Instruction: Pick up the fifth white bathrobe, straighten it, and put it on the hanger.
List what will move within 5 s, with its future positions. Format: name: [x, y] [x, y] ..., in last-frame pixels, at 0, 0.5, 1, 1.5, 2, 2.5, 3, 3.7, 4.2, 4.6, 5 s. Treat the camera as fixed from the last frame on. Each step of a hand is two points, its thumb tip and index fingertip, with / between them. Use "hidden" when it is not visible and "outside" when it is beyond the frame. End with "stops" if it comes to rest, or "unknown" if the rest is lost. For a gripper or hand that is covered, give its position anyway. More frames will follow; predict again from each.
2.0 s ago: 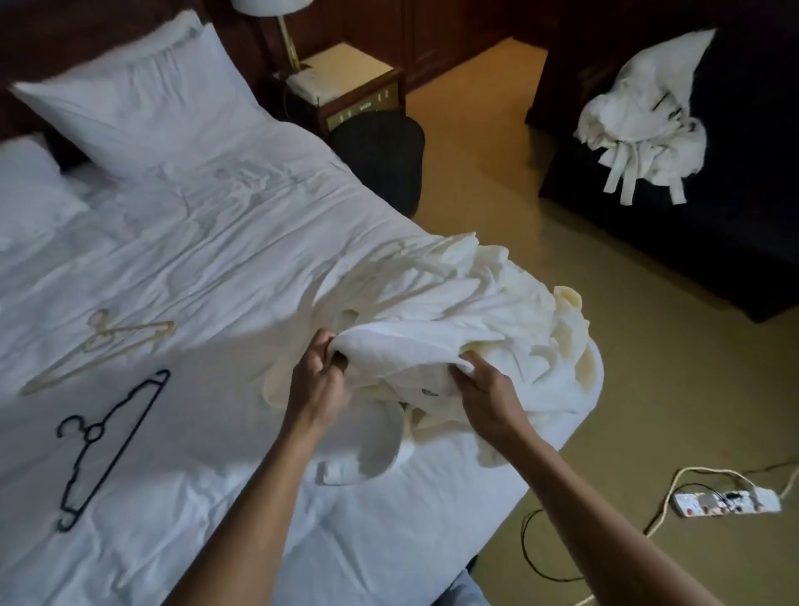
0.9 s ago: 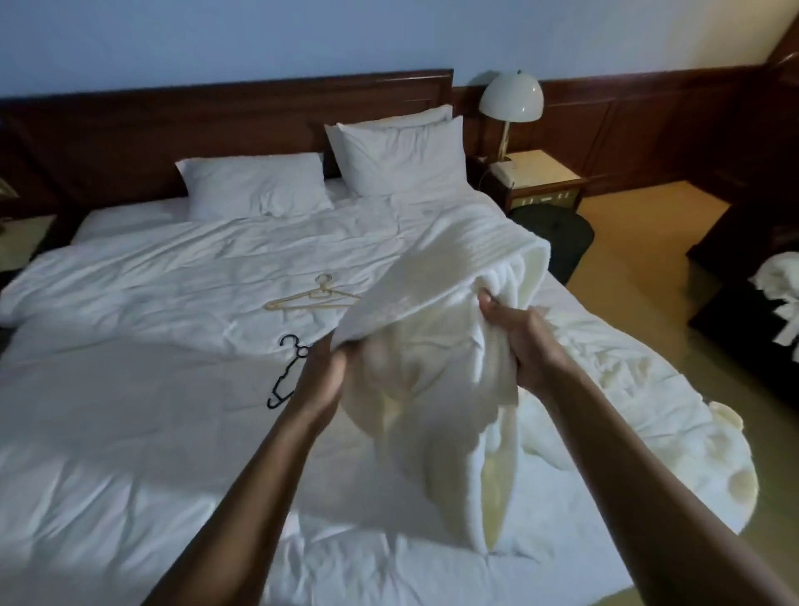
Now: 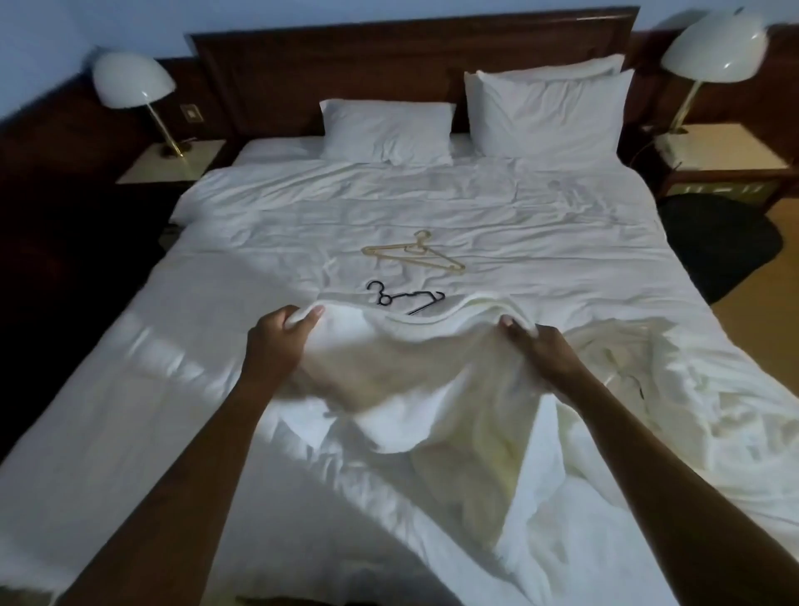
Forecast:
white bathrobe: [437, 406] [332, 421] [300, 391] [296, 363] [300, 370] [291, 371] [261, 403] [232, 406] [255, 398] [292, 389] [350, 375]
left hand: [317, 312]/[304, 337] [272, 345]/[280, 334] [225, 358]/[217, 333] [208, 269]/[222, 252] [200, 331]/[211, 319] [259, 267]/[270, 241] [236, 326]/[232, 335] [144, 318]/[154, 310] [249, 362]/[267, 314] [261, 283]/[255, 276] [179, 307]/[190, 299]
right hand: [501, 323]/[508, 354] [363, 378]/[359, 353] [361, 356]/[365, 348] [358, 328]/[366, 313] [394, 325]/[396, 314] [356, 288]/[357, 254] [350, 333]/[349, 322] [374, 372]/[374, 372] [277, 307]/[280, 294] [401, 323]/[413, 325] [535, 281]/[533, 267]

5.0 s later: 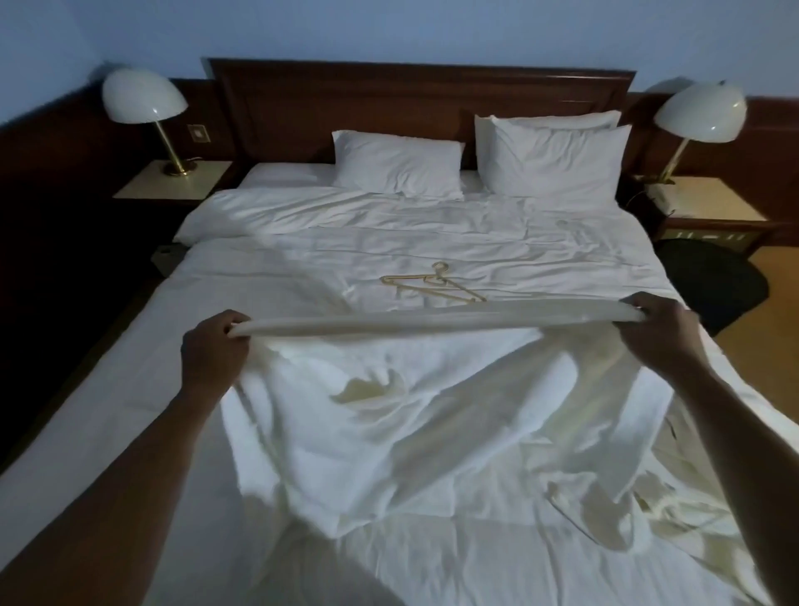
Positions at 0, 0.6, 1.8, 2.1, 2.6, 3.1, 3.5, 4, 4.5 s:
white bathrobe: [431, 419] [419, 423] [424, 390] [413, 417] [428, 419] [430, 430] [414, 440] [387, 408] [376, 407]
left hand: [239, 339]/[251, 331] [423, 367]/[417, 305] [326, 391]/[321, 390] [344, 304]/[356, 292] [379, 358]/[366, 356] [401, 339]/[405, 335] [356, 382]/[357, 373] [356, 351]/[361, 355] [349, 344]/[349, 343]
right hand: [620, 325]/[615, 310] [429, 337]/[436, 318] [533, 268]/[517, 249] [509, 365]/[527, 332] [490, 311]/[472, 304] [461, 379]/[461, 317] [429, 361]/[443, 376] [414, 334]/[408, 337] [398, 350]/[399, 343]

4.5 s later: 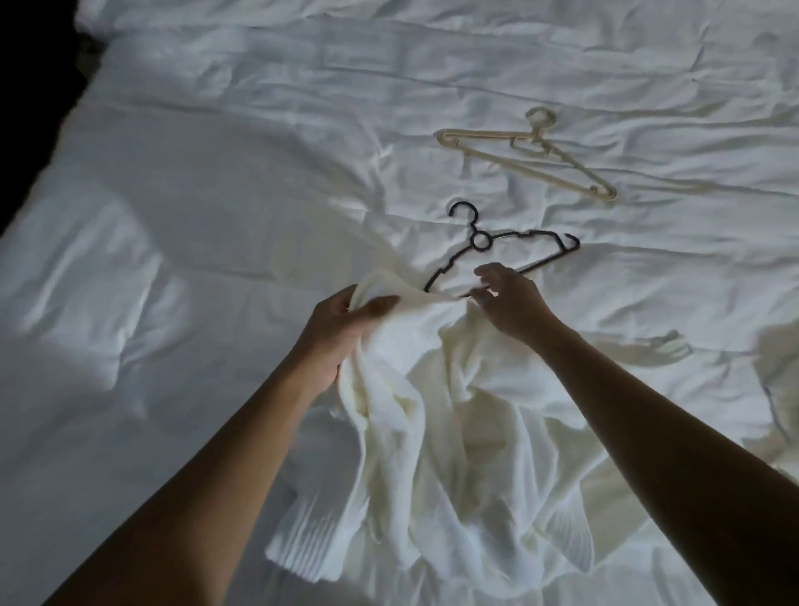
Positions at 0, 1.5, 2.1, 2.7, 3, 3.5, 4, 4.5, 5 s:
white bathrobe: [449, 444] [447, 444] [451, 457] [448, 461] [437, 451] [450, 489] [450, 487] [452, 486] [488, 502]
dark plastic hanger: [493, 256] [446, 389] [444, 380] [455, 367] [472, 352] [460, 380] [431, 429] [384, 397] [470, 410]
left hand: [395, 303]/[395, 295] [360, 324]/[356, 304] [381, 329]/[377, 306] [416, 344]/[409, 324] [329, 316]/[332, 327] [394, 377]/[381, 350] [366, 438]/[377, 436] [326, 402]/[321, 399] [415, 392]/[408, 397]
right hand: [474, 294]/[475, 276] [426, 376]/[417, 336] [427, 371]/[422, 328] [437, 359]/[441, 321] [452, 340]/[468, 314] [432, 362]/[453, 344] [472, 373]/[505, 342] [540, 388]/[578, 356] [463, 530]/[436, 527]

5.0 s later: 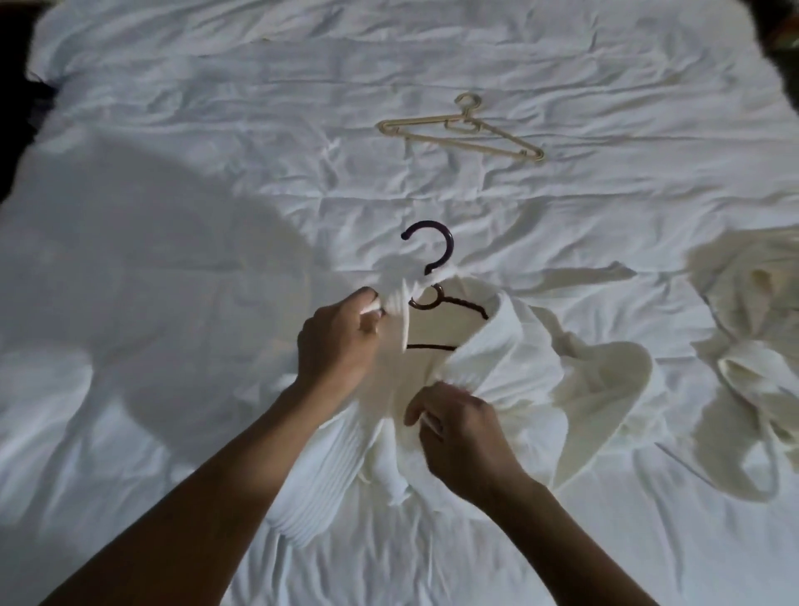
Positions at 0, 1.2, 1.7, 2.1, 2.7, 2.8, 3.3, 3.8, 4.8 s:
white bathrobe: [456, 394] [441, 406] [444, 431] [442, 409] [450, 416] [450, 414] [453, 416] stops
dark plastic hanger: [428, 319] [378, 307] [418, 327] [416, 307] [435, 322] [436, 329] [447, 332] [442, 321] [421, 316]
left hand: [375, 311]/[370, 316] [356, 300]/[354, 287] [414, 324]/[408, 318] [313, 299]/[329, 275] [433, 309]/[414, 298] [430, 306]/[409, 300] [440, 319]/[415, 317] [422, 304]/[419, 311] [395, 306]/[371, 316]
right hand: [439, 428]/[411, 423] [545, 337]/[522, 335] [484, 329]/[497, 274] [508, 321]/[501, 309] [520, 343]/[492, 336] [509, 344]/[479, 330] [522, 283]/[513, 275] [447, 319]/[465, 284] [497, 317]/[481, 310]

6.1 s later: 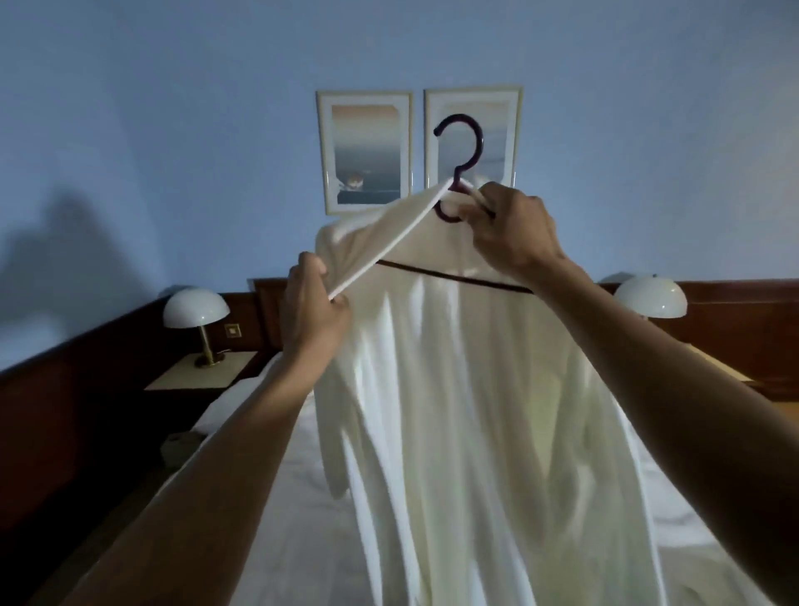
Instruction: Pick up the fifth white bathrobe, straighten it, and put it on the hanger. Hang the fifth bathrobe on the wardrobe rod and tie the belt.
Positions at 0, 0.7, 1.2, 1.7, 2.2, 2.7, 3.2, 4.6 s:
white bathrobe: [468, 425] [292, 465] [132, 539] outside outside hidden hidden hidden
dark plastic hanger: [449, 237] [287, 261] [101, 350] outside outside hidden hidden hidden
left hand: [334, 300]/[327, 279] [229, 244]/[190, 266] outside outside unknown
right hand: [468, 202]/[484, 218] [293, 222]/[326, 227] [234, 278]/[269, 291] outside outside unknown

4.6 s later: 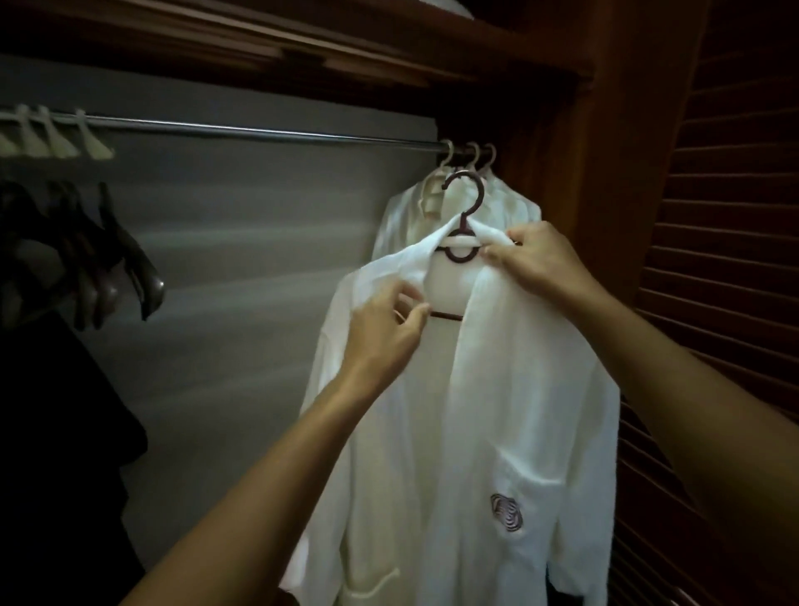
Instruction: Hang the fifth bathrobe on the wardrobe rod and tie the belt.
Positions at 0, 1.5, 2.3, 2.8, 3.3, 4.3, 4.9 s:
white bathrobe: [456, 431] [399, 281] [401, 283] [397, 292] [404, 295] [399, 287] [394, 288]
dark plastic hanger: [456, 275] [398, 198] stops
left hand: [428, 308]/[421, 305] [369, 205]/[363, 198] [356, 183]/[357, 191] unknown
right hand: [485, 248]/[498, 264] [424, 191]/[429, 177] [439, 191]/[450, 209] [464, 217]/[473, 237] [478, 220]/[485, 225] [430, 175]/[432, 184] [399, 248]/[427, 226]

